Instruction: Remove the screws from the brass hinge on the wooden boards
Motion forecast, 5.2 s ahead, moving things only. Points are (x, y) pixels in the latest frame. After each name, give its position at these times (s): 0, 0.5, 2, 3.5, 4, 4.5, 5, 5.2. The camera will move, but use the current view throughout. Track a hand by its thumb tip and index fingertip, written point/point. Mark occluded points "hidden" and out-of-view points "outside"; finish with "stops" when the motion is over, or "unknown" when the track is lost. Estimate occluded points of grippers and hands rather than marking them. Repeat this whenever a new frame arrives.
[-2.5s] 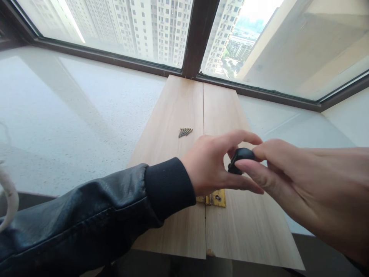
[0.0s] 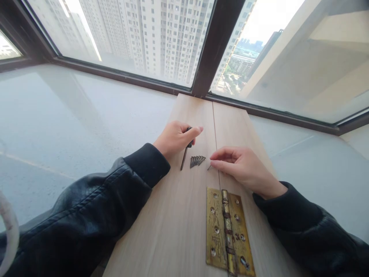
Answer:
small metal screw: (209, 167) (203, 166) (203, 163) (203, 180) (202, 180) (203, 168) stops
right hand: (209, 162)/(209, 161) (206, 165)/(211, 161) (208, 160)/(208, 162) (238, 183)/(239, 192) (207, 182)/(224, 184) (212, 163)/(222, 166) (208, 166)/(205, 167) (211, 164)/(207, 166)

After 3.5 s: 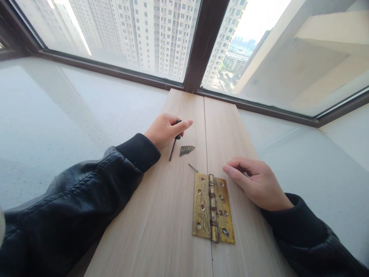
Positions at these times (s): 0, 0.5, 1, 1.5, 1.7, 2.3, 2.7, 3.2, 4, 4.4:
black-handled screwdriver: (176, 138) (175, 139) (176, 139) (176, 139) (176, 139) (176, 140) (169, 133) stops
small metal screw: (193, 167) (192, 167) (193, 156) (192, 155) (195, 154) (196, 154) (194, 152) hidden hidden (195, 158)
left hand: (193, 122)/(182, 137) (193, 123)/(182, 138) (194, 122)/(183, 137) (193, 123)/(183, 137) (194, 123)/(183, 138) (194, 123)/(183, 137) (187, 116)/(176, 132) (184, 115)/(173, 130) (186, 116)/(173, 131) (186, 113)/(176, 131)
right hand: (224, 167)/(225, 175) (196, 168)/(212, 169) (201, 151)/(210, 153) (198, 154)/(195, 155) (200, 152)/(197, 154) (203, 151)/(201, 148) (197, 150)/(195, 152) (184, 143)/(178, 146) (190, 154)/(177, 156) (200, 145)/(193, 145)

